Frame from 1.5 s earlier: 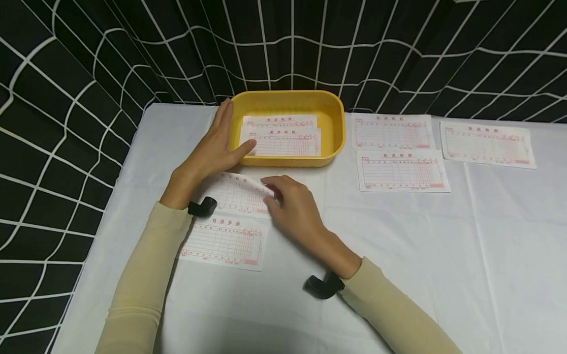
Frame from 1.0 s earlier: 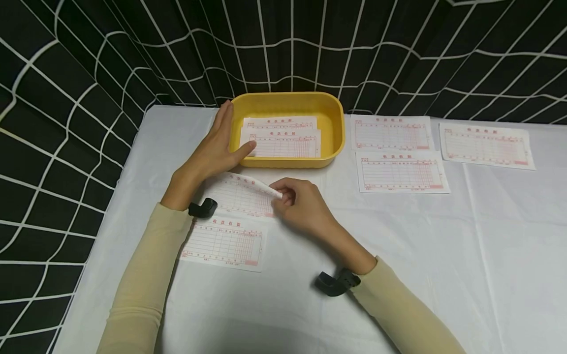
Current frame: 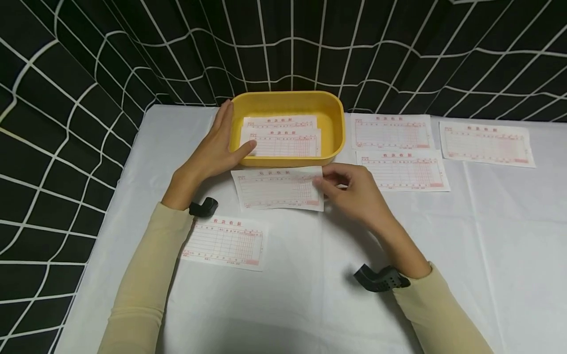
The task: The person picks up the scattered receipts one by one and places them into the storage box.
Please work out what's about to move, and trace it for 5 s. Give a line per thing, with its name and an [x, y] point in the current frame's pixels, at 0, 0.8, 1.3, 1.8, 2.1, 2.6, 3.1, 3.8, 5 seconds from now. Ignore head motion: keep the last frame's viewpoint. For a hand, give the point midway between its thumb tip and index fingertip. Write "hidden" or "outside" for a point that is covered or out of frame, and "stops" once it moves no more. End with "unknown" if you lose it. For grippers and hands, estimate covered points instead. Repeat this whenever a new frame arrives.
white receipt with red print: [279, 189] [303, 130] [293, 118] [281, 126] stops
right hand: [325, 181] [351, 125] [332, 117] [317, 115] [313, 114] [303, 137] [288, 176] [267, 224] [266, 237]

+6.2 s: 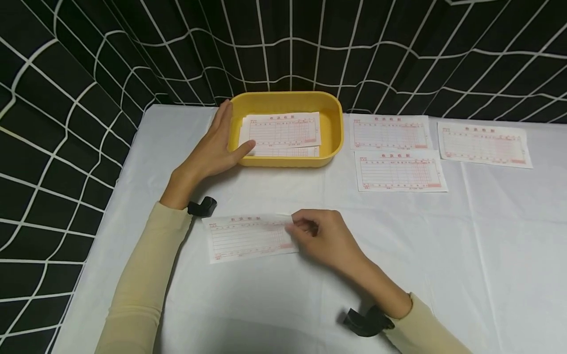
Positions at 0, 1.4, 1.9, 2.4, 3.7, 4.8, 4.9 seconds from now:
white receipt with red print: [252, 238] [306, 148] [305, 120] [287, 132] [285, 142] stops
right hand: [301, 224] [355, 148] [351, 121] [329, 127] [354, 138] [403, 157] [407, 158]

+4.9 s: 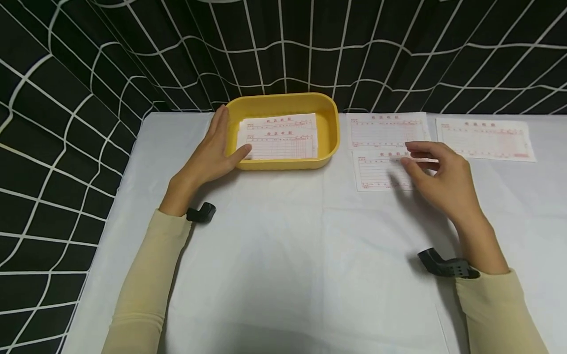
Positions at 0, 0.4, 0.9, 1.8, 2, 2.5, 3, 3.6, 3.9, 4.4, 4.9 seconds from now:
white receipt with red print: [396, 170] [396, 170] [396, 170] [396, 170] [400, 168] [400, 169] [403, 168] [402, 165] [401, 163] [396, 146] [375, 119]
right hand: [406, 156] [418, 156] [421, 161] [419, 163] [419, 163] [424, 161] [432, 163] [437, 166] [437, 165] [437, 151] [413, 125]

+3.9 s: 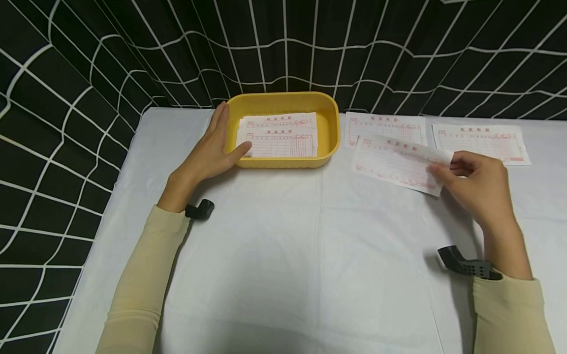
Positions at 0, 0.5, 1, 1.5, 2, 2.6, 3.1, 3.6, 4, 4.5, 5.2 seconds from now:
white receipt with red print: [400, 164] [396, 147] [376, 119] [313, 126] [298, 130] [304, 133] [287, 139] stops
right hand: [435, 167] [436, 153] [413, 126] [356, 124] [335, 123] [341, 121] [353, 117] [395, 128] [407, 130] [413, 127] [405, 133]

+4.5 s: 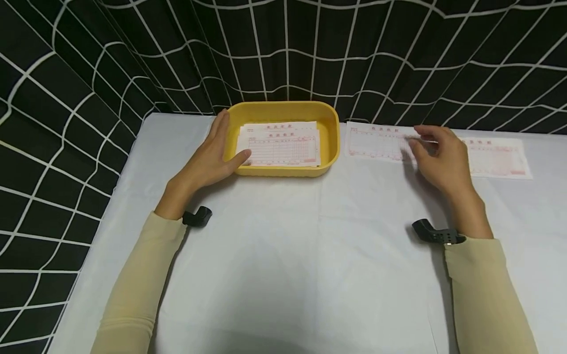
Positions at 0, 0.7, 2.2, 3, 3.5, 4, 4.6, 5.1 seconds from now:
white receipt with red print: [386, 142] [386, 142] [384, 142] [389, 143] [389, 143] [389, 145] [385, 147] [398, 121]
right hand: [414, 138] [406, 144] [409, 143] [420, 146] [422, 149] [421, 152] [423, 147] [438, 127]

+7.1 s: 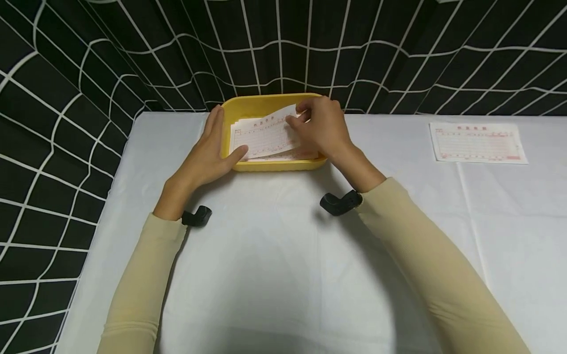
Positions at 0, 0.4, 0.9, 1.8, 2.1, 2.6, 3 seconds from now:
right hand: [304, 122] [307, 117] [339, 121] [420, 130] [440, 131] [463, 130] [479, 136]

